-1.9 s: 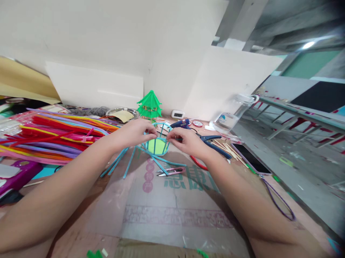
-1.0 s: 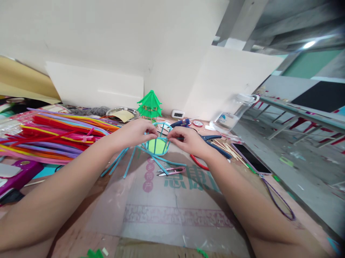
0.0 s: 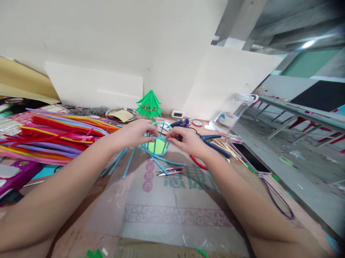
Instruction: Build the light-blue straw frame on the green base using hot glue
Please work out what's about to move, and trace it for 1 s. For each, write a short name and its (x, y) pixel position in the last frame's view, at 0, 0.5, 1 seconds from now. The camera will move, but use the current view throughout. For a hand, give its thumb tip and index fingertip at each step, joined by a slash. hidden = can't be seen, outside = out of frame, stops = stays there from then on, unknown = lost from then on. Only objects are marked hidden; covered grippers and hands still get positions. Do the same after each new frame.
left hand: (153, 139)/(156, 137) (153, 139)/(156, 137) (163, 138)/(160, 137)

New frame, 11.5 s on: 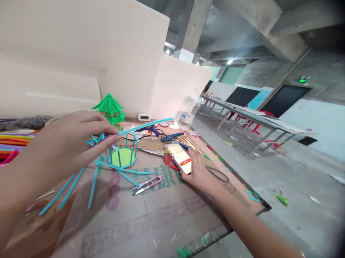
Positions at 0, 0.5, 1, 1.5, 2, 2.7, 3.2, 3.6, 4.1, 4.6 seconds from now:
smartphone with purple strap: (180, 158) (208, 152) (204, 151) (207, 153) stops
long light-blue straw: (144, 125) (142, 123) (136, 120) (124, 130) (124, 138) stops
left hand: (116, 138)/(116, 138) (116, 135)/(115, 136) (113, 131)/(111, 134) (125, 141)/(124, 144) (114, 139)/(117, 138) (116, 146)/(118, 146) (119, 145)/(118, 146) stops
right hand: (182, 171)/(190, 149) (209, 159)/(217, 147) (199, 146)/(201, 140) (131, 143)/(123, 139) (137, 144)/(133, 145) (133, 147)/(126, 147) (134, 148)/(124, 148) (134, 147)/(124, 147) (133, 147)/(124, 148) (135, 147)/(132, 148)

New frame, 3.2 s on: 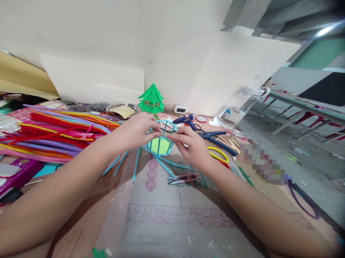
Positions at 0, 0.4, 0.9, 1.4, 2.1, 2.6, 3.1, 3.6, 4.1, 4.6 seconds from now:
right hand: (174, 139)/(165, 137) (175, 138)/(165, 136) (174, 138)/(165, 137) (175, 138)/(172, 138) (175, 139)/(172, 140) stops

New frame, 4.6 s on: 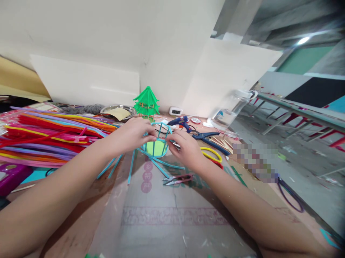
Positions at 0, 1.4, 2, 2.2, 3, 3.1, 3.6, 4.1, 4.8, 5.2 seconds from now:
red and yellow scissors: (210, 155) (210, 155) (210, 155) (210, 155) (199, 153) (209, 151) (192, 146) (182, 138) (189, 136) (203, 143)
long light-blue straw: (160, 132) (171, 127) (171, 127) (172, 128) (182, 109) (180, 104) (176, 99) (180, 118) (171, 119) hidden
short light-blue straw piece: hidden hidden hidden hidden hidden hidden hidden hidden (164, 118) (148, 103)
left hand: (155, 139)/(153, 139) (171, 136)/(173, 136) (175, 136)/(175, 139) (174, 135)/(171, 139) (166, 115)/(160, 117) (164, 112)/(158, 115) (160, 107)/(156, 113) (164, 123)/(161, 123) (166, 118)/(163, 123) (151, 106)/(149, 102)
right hand: (169, 141)/(166, 143) (177, 135)/(175, 136) (179, 135)/(176, 138) (181, 133)/(179, 134) (207, 157)/(197, 147) (207, 151)/(202, 143) (181, 153)/(181, 141) (182, 151)/(169, 142) (174, 143)/(178, 134) (196, 146)/(197, 140)

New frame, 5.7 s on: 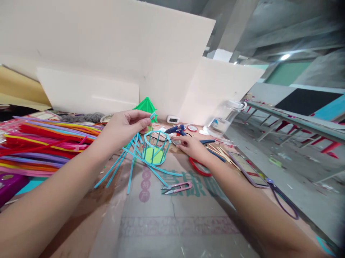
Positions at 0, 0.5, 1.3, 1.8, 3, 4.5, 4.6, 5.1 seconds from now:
blue hot glue gun: (177, 130) (177, 130) (177, 130) (177, 130) (188, 131) (180, 144) stops
short light-blue straw piece: (153, 115) (155, 120) (162, 140) (151, 131) (149, 134) (151, 137) stops
left hand: (153, 120)/(152, 118) (155, 126)/(155, 121) (160, 141)/(157, 144) (151, 131)/(149, 134) (148, 136)/(146, 136) (152, 139)/(150, 139) stops
right hand: (178, 146)/(173, 141) (178, 141)/(177, 143) (165, 139)/(164, 139) (187, 129)/(189, 132) (180, 139)/(179, 143) (174, 151)/(179, 155) (174, 151)/(179, 155) (174, 151)/(173, 151)

